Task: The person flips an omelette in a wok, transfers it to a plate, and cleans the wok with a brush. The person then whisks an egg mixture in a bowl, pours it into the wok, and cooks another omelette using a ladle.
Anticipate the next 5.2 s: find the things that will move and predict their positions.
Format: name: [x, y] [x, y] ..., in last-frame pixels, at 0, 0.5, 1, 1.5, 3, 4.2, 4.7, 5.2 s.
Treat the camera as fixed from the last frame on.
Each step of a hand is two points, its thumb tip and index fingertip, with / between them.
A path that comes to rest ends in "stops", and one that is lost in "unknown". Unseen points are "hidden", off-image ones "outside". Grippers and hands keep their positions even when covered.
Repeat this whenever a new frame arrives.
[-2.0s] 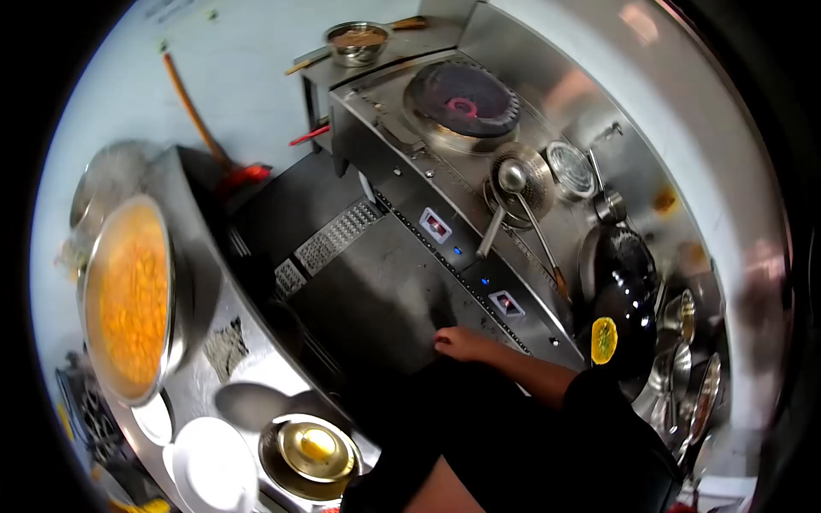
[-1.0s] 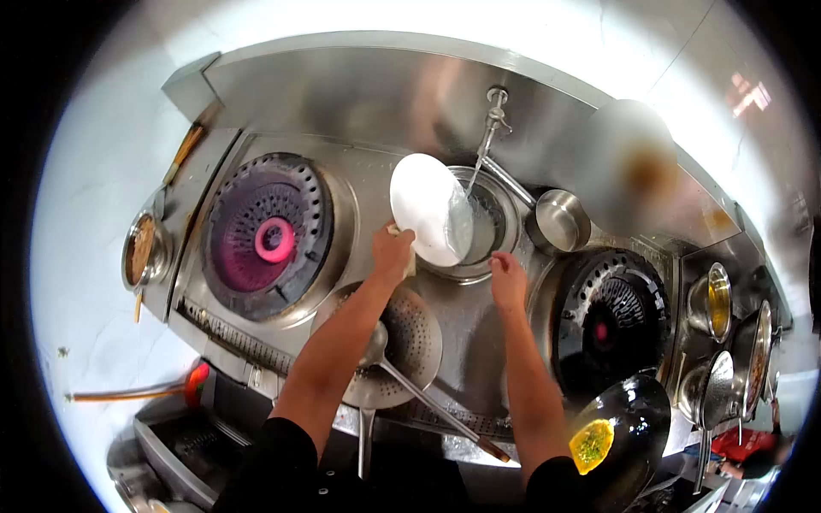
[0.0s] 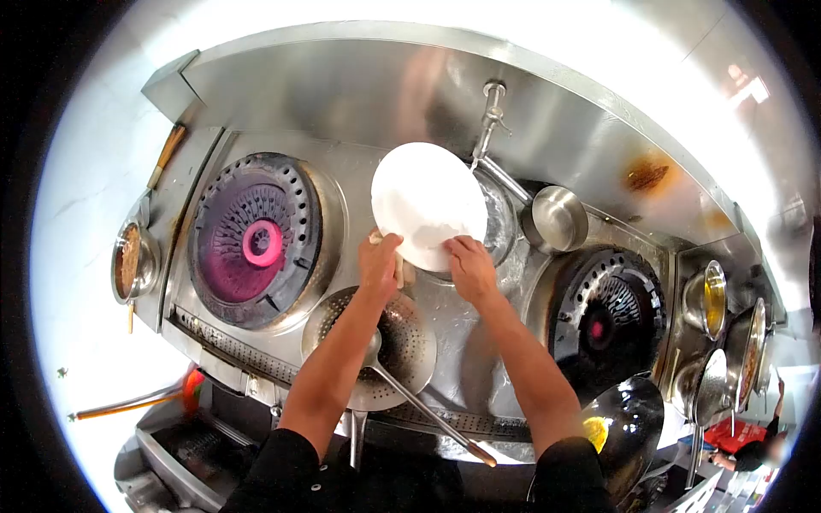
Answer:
white plate: [428, 205] [423, 207] [431, 219] [448, 228] [282, 456] outside stops
off-white cloth: [395, 267] [394, 270] [409, 276] [415, 264] hidden outside outside outside
left hand: [398, 237]/[398, 227] [397, 239]/[396, 230] [408, 243]/[407, 234] [413, 236]/[412, 238] outside/[252, 512] outside outside outside
right hand: [439, 263]/[433, 244] [438, 263]/[433, 247] [438, 222]/[449, 202] [410, 224]/[408, 207] [331, 467]/[324, 478] outside outside outside

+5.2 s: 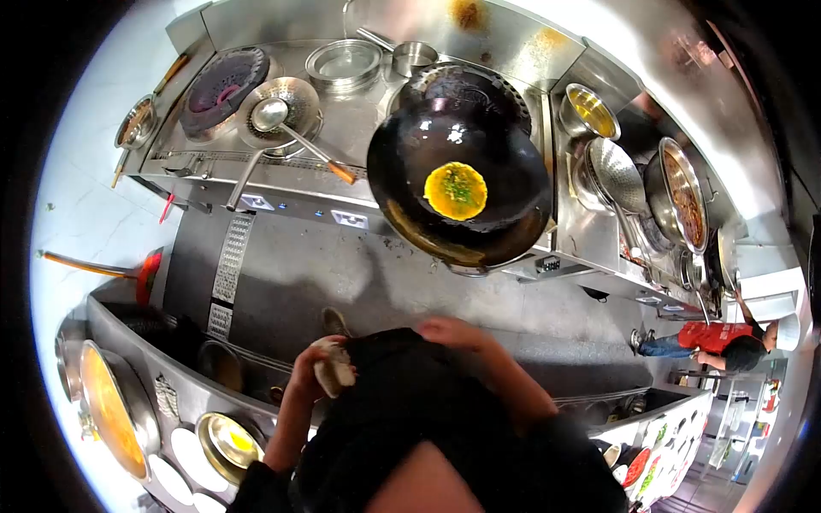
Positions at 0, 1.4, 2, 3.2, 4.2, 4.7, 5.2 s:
off-white cloth: [333, 367] [321, 169] [446, 317] [467, 279] stops
long steel ladle with wooden grip: [300, 139] [321, 95] [621, 198] [559, 225] [521, 223] [504, 213] [524, 216]
black wok: [458, 183] [458, 183] [458, 183] [474, 187] [471, 189] [471, 189] [467, 194]
omelette with green herbs: [455, 191] [455, 191] [455, 191] [474, 190] [464, 194] [462, 191] [458, 198]
left hand: [323, 355]/[342, 339] [323, 157]/[337, 150] [444, 299]/[448, 302] [474, 262]/[475, 266] [469, 262]/[470, 266] stops
right hand: [424, 337]/[419, 329] [460, 229]/[451, 226] [616, 245]/[613, 239] [578, 296]/[576, 278] [541, 276]/[542, 249] [539, 272]/[539, 240] [567, 272]/[562, 243]

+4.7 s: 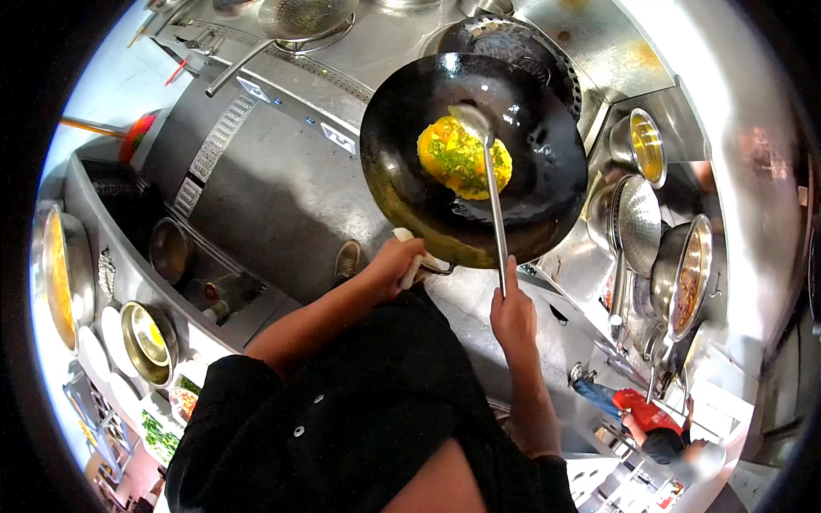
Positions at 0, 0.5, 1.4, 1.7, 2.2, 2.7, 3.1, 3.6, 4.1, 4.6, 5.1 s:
off-white cloth: [412, 263] [404, 263] [397, 260] [402, 267] [401, 264] [398, 258] [392, 254] [376, 229] [375, 226] [377, 225] [383, 221]
long steel ladle with wooden grip: [495, 205] [514, 222] [496, 226] [507, 212] [509, 211] [512, 213] [510, 210] [507, 207] [516, 210] [508, 222] [503, 218]
black wok: [473, 160] [465, 165] [459, 164] [451, 162] [449, 158] [444, 152] [440, 145] [439, 138] [440, 137] [443, 133] [451, 129]
omelette with green herbs: [464, 158] [455, 164] [448, 165] [438, 160] [436, 156] [434, 149] [433, 142] [431, 135] [433, 135] [440, 131] [451, 129]
left hand: [424, 246]/[423, 252] [417, 250]/[421, 252] [411, 246]/[409, 246] [410, 246]/[408, 245] [404, 238]/[402, 243] [402, 237]/[399, 234] [393, 234]/[390, 230] [391, 232]/[384, 227] [393, 231]/[388, 223] [395, 232]/[393, 219] [401, 229]/[401, 215]
right hand: [500, 294]/[517, 259] [530, 311]/[541, 276] [518, 308]/[523, 276] [520, 292]/[531, 260] [516, 289]/[527, 258] [518, 291]/[531, 259] [512, 285]/[524, 257] [528, 276]/[534, 245] [540, 288]/[547, 256] [525, 295]/[533, 265] [517, 290]/[528, 261]

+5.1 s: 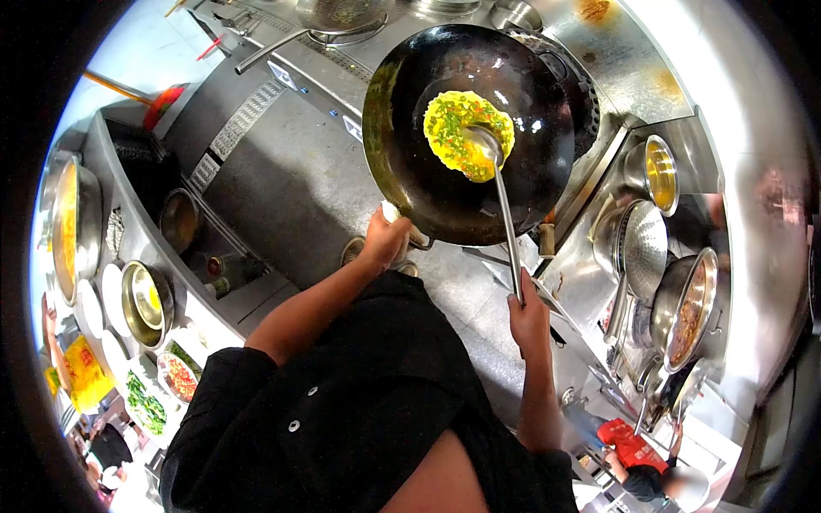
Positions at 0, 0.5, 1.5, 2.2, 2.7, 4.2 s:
off-white cloth: [390, 213] [394, 212] [403, 223] [415, 244] [420, 246] [428, 261]
black wok: [468, 135] [472, 134] [478, 136] [484, 140] [488, 146] [486, 157]
omelette with green herbs: [468, 135] [473, 134] [479, 136] [484, 141] [490, 148] [482, 159]
left hand: [406, 222]/[408, 209] [409, 223]/[411, 210] [414, 222]/[416, 211] [425, 229]/[426, 231] [434, 231]/[435, 232] [444, 247]/[447, 256]
right hand: [514, 296]/[528, 269] [505, 306]/[518, 277] [495, 296]/[510, 268] [497, 301]/[514, 278] [486, 292]/[499, 268] [485, 296]/[499, 276]

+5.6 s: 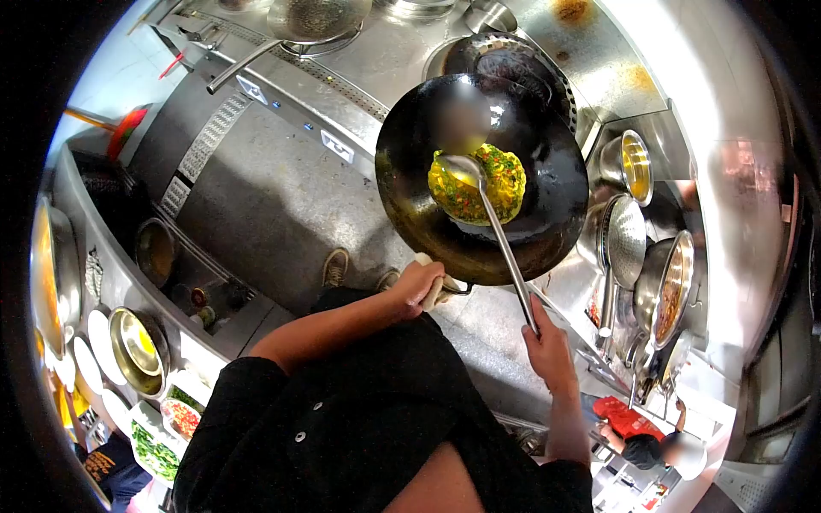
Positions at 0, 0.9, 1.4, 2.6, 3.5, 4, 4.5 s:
off-white cloth: [432, 286] [426, 288] [425, 289] [422, 288] [422, 289] [425, 287] [418, 270]
long steel ladle with wooden grip: [507, 250] [517, 245] [518, 243] [537, 238] [530, 241] [541, 230] [513, 250]
omelette with green herbs: [477, 185] [472, 191] [471, 191] [472, 194] [473, 193] [479, 182] [478, 165]
left hand: [446, 271]/[446, 282] [439, 274]/[443, 278] [436, 275]/[438, 278] [431, 272]/[438, 275] [428, 268]/[433, 271] [438, 268]/[438, 269] [428, 257]/[431, 253]
right hand: [528, 329]/[536, 295] [540, 309]/[547, 276] [538, 309]/[546, 280] [542, 303]/[552, 276] [532, 312]/[542, 286] [525, 312]/[534, 295] [499, 306]/[498, 306]

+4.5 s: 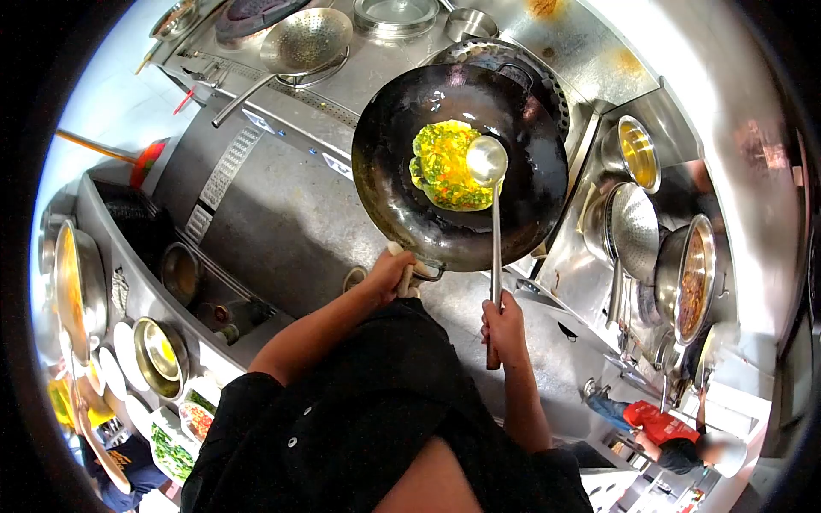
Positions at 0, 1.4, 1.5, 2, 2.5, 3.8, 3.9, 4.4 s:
off-white cloth: [405, 272] [474, 155] [476, 150] [477, 143] [476, 144] [479, 143] [479, 143] [481, 136]
long steel ladle with wooden grip: [496, 244] [569, 183] [563, 173] [548, 128] [540, 126] stops
black wok: [459, 168] [523, 86] [522, 81] [521, 77] [520, 80] [517, 79] stops
omelette with green herbs: [454, 165] [522, 87] [519, 83] [519, 71] [518, 73] [512, 76] stops
left hand: [413, 258]/[418, 256] [483, 145]/[482, 150] [485, 140]/[483, 145] [487, 133]/[486, 140] [484, 135]/[483, 140] [489, 132]/[487, 138] [488, 133]/[486, 139] [490, 124]/[489, 132]
right hand: [486, 302]/[486, 303] [544, 247]/[545, 240] [538, 233]/[538, 229] [539, 168]/[545, 159] [529, 167]/[538, 158] [541, 160]/[546, 150] stops

